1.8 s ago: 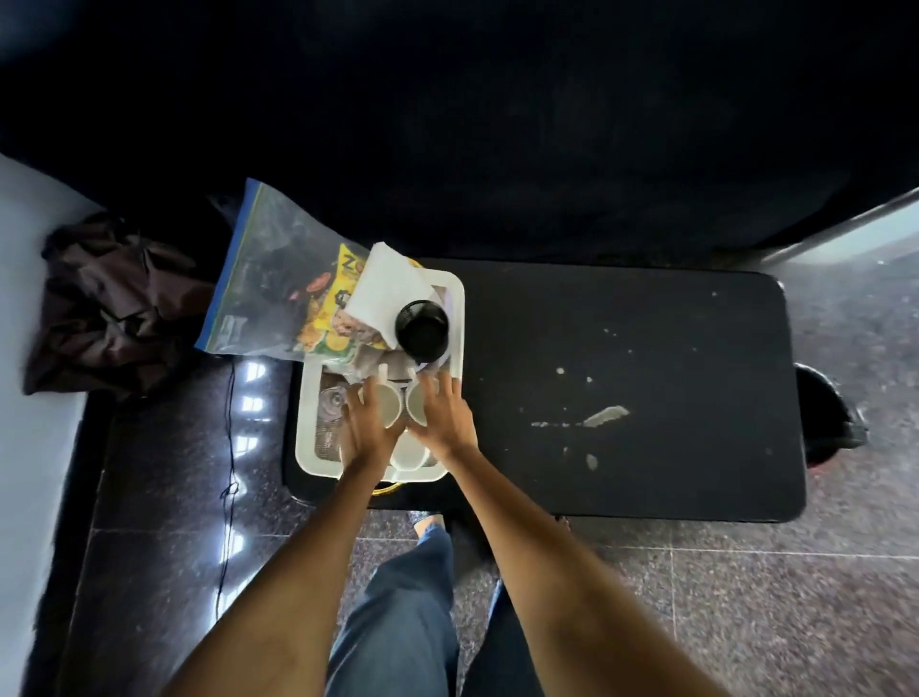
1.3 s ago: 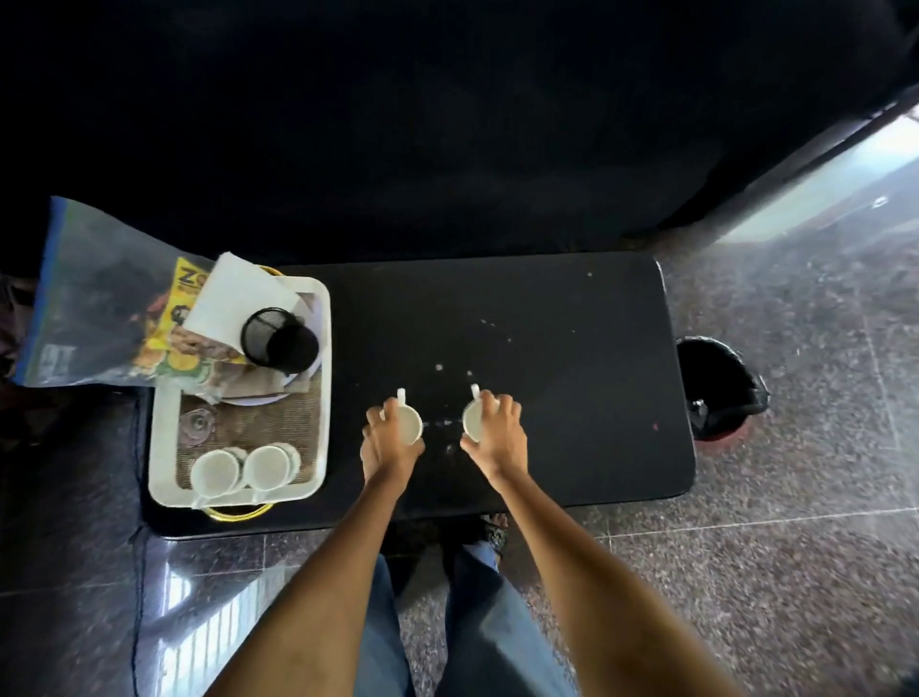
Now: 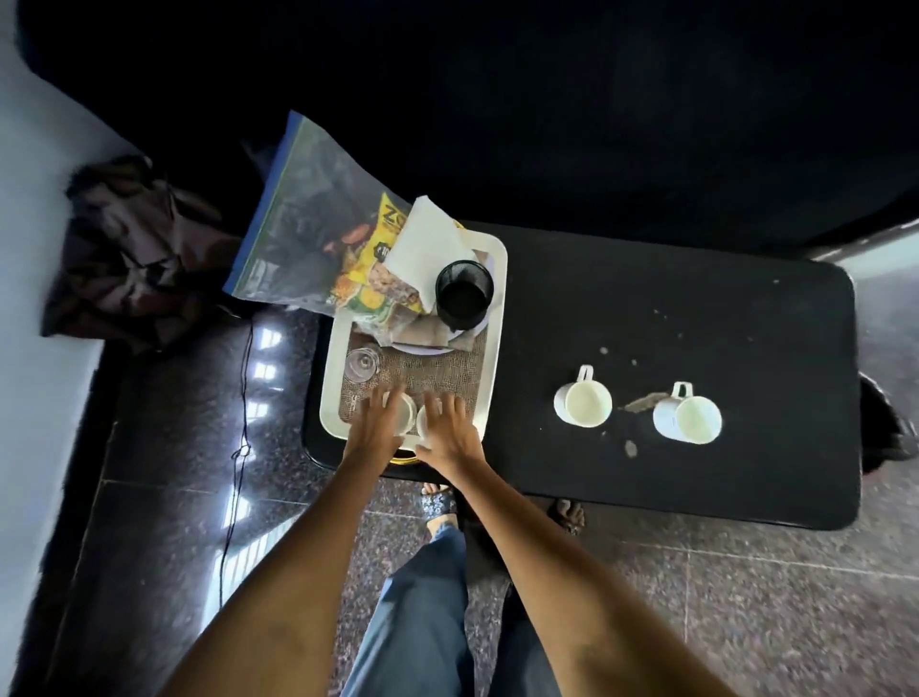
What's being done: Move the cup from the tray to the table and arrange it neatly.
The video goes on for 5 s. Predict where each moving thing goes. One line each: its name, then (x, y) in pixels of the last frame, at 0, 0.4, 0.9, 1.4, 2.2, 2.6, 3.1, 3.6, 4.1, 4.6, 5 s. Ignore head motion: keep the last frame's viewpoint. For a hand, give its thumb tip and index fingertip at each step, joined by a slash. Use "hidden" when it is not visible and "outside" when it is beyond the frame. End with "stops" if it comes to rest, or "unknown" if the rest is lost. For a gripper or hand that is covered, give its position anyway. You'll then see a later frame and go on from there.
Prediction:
smooth white mug: (583, 402) (583, 402) (583, 402) (583, 402) (589, 401) (602, 394) stops
ridged white teacup: (399, 414) (418, 424) (574, 476) (603, 472) (602, 475) (602, 475) (602, 475) (601, 467) stops
ridged white teacup: (429, 420) (457, 430) (644, 491) (685, 482) (695, 484) (695, 484) (695, 484) (686, 479) (679, 478) (684, 486) (684, 486)
left hand: (399, 437)/(398, 380) (429, 449)/(410, 397) (590, 499)/(563, 461) (634, 495)/(587, 454) (599, 427)/(575, 382) (616, 416)/(590, 375) (632, 468)/(582, 406) (608, 487)/(584, 437) (608, 480)/(582, 435) (633, 460)/(569, 408) (609, 417)/(586, 369)
right hand: (419, 446)/(428, 391) (463, 457)/(462, 404) (648, 515)/(644, 461) (697, 503)/(674, 455) (679, 438)/(713, 399) (672, 426)/(701, 391) (677, 454)/(717, 426) (664, 491)/(692, 452) (658, 491)/(684, 452) (662, 462)/(713, 430) (667, 410)/(703, 385)

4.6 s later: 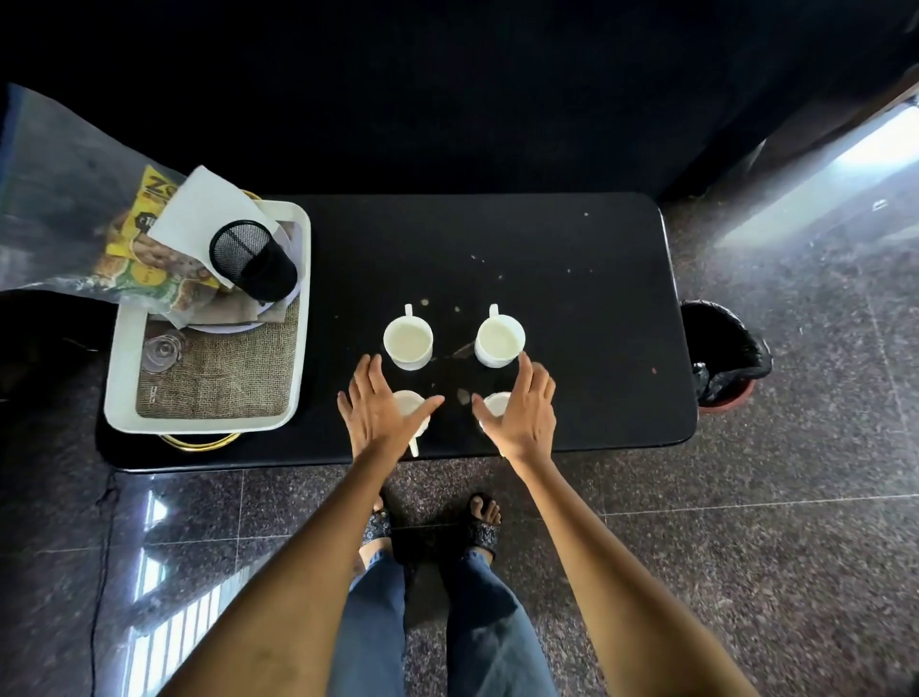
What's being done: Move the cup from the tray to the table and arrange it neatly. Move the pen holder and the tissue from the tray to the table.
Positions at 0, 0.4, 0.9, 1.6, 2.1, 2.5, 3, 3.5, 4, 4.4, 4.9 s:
left hand: (440, 399)/(373, 358) (422, 362)/(393, 318) (421, 364)/(392, 321) (425, 385)/(372, 339) (427, 424)/(402, 379) (433, 427)/(397, 377) (424, 433)/(384, 390) (433, 430)/(388, 386) (330, 382)/(303, 368) (231, 366)/(215, 360) (216, 348)/(201, 333)
right hand: (474, 397)/(523, 357) (478, 346)/(512, 315) (481, 350)/(512, 319) (481, 370)/(521, 329) (488, 354)/(518, 317) (485, 354)/(516, 316) (479, 434)/(523, 398) (465, 416)/(519, 383) (341, 375)/(354, 331) (253, 329)/(269, 278) (223, 282)/(254, 222)

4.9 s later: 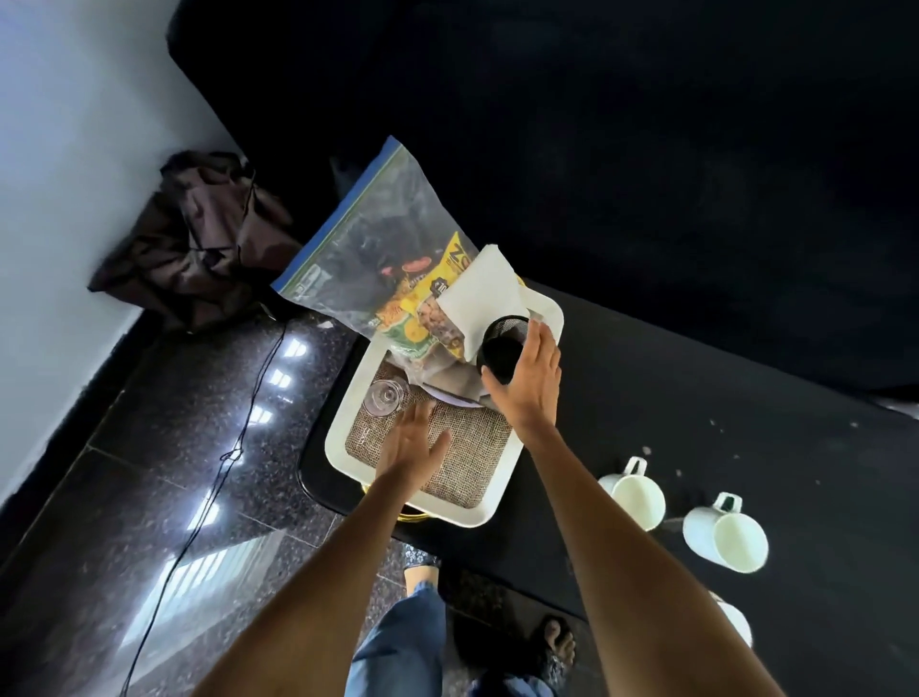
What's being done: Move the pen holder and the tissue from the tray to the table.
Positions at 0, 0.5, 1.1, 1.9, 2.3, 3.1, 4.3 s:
black mesh pen holder: (505, 349) (544, 366) (896, 630) (900, 671) stops
white paper tissue: (481, 296) (481, 296) (481, 296) (481, 296) (481, 296) (491, 333) outside
left hand: (448, 426)/(432, 399) (467, 441)/(451, 407) (775, 592)/(757, 542) (677, 538)/(664, 496) (476, 410)/(462, 388) (467, 374)/(452, 346) outside
right hand: (484, 369)/(534, 322) (521, 388)/(580, 333) (874, 640)/outside (733, 524)/(768, 483) (540, 392)/(548, 357) (500, 319)/(493, 302) outside

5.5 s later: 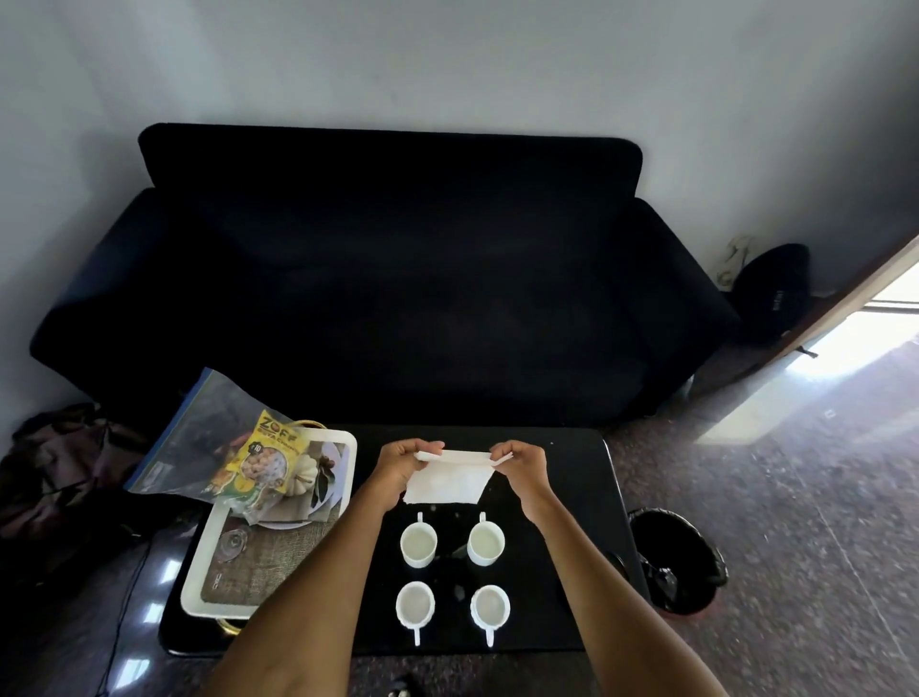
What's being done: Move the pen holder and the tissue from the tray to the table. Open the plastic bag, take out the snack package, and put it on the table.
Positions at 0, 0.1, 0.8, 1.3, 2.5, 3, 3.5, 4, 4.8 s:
white paper tissue: (454, 476) (454, 476) (547, 528) (646, 568) (629, 539) (623, 558) (611, 562) (611, 562) hidden
clear zip bag with snack packets: (218, 446) (218, 446) (218, 446) (218, 446) (218, 446) (218, 446) (218, 446) (218, 446) (240, 450)
left hand: (431, 463)/(441, 457) (432, 462)/(441, 457) (522, 520)/(519, 517) (576, 581)/(573, 569) (604, 533)/(604, 539) (597, 560)/(597, 558) (570, 496)/(568, 504) (274, 470)/(282, 475) (156, 453)/(142, 440)
right hand: (496, 468)/(491, 466) (495, 463)/(490, 457) (563, 548)/(555, 533) (682, 562)/(658, 556) (649, 538)/(638, 535) (641, 565)/(635, 551) (587, 496)/(575, 488) (327, 458)/(323, 446) (195, 450)/(192, 441)

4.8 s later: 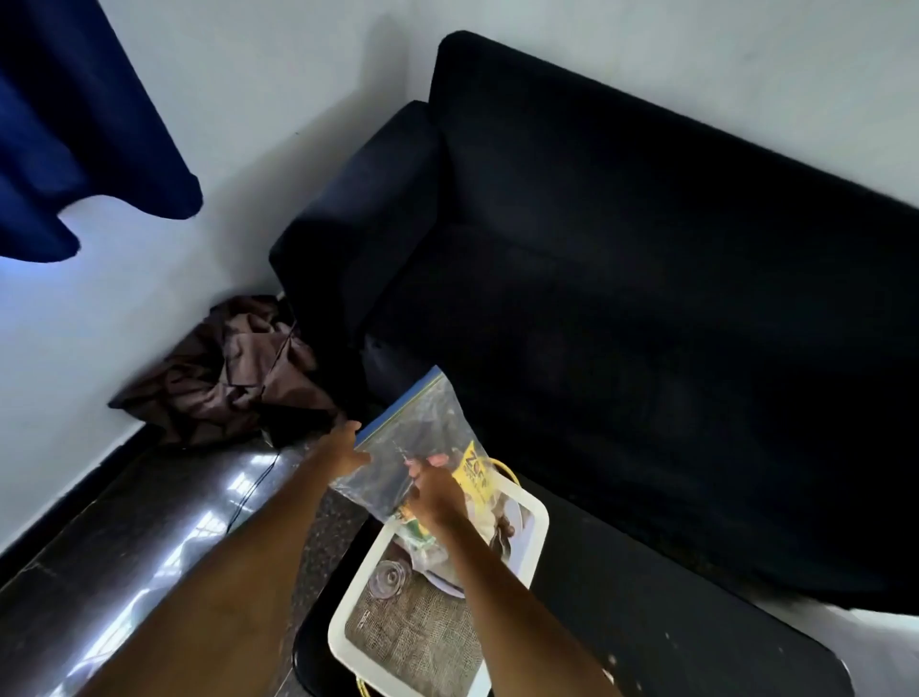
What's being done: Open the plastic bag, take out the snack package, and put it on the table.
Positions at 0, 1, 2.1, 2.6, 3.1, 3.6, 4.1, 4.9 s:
clear zip bag with snack packets: (416, 453) (454, 517) (469, 573) (478, 586) (472, 599) (475, 612) (469, 619) (472, 621)
left hand: (367, 458)/(352, 426) (462, 528)/(457, 500) (490, 552)/(482, 561) (491, 565)/(488, 569) (494, 536)/(488, 538) (490, 537)/(484, 539) (483, 548)/(477, 548) (477, 551)/(465, 555)
right hand: (415, 486)/(409, 466) (450, 481)/(460, 499) (500, 560)/(499, 567) (510, 563)/(503, 555) (506, 549)/(504, 561) (515, 552)/(504, 566) (519, 561)/(508, 566) (509, 562)/(500, 573)

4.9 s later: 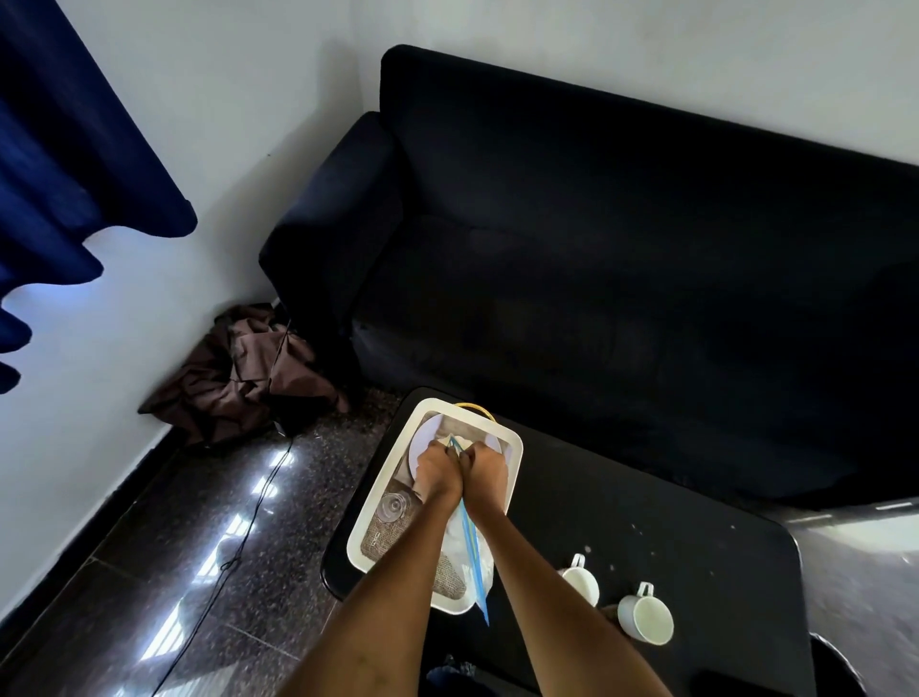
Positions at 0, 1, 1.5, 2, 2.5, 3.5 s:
clear zip bag with snack packets: (465, 532) (466, 520) (466, 516) (458, 510) (467, 494) (469, 471)
left hand: (445, 447)/(440, 456) (439, 460)/(435, 465) (455, 467)/(448, 486) (448, 488)/(431, 495) (461, 497)/(446, 488) (437, 472)/(437, 486)
right hand: (470, 448)/(466, 461) (472, 455)/(469, 464) (462, 469)/(465, 475) (460, 486)/(466, 503) (471, 494)/(482, 512) (518, 486)/(511, 483)

